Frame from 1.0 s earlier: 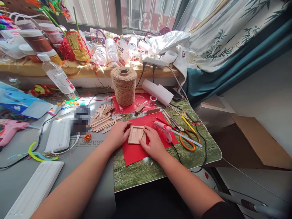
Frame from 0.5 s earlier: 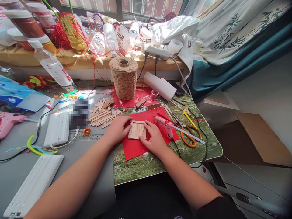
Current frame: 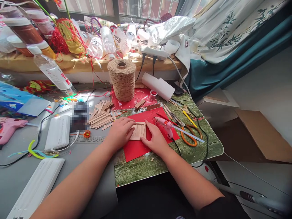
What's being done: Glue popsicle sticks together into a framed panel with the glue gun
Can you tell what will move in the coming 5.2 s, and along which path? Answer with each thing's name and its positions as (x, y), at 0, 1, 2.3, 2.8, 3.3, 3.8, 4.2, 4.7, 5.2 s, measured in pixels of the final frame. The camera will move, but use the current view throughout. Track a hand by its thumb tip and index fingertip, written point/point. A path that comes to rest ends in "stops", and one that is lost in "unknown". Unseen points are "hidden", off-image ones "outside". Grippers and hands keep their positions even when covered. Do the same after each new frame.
left hand: (134, 129)/(138, 125) (131, 141)/(134, 122) stops
right hand: (142, 138)/(146, 120) (143, 140)/(144, 123) (137, 133)/(133, 134) (137, 142)/(131, 137) (134, 145)/(132, 137) (133, 142)/(131, 137) stops

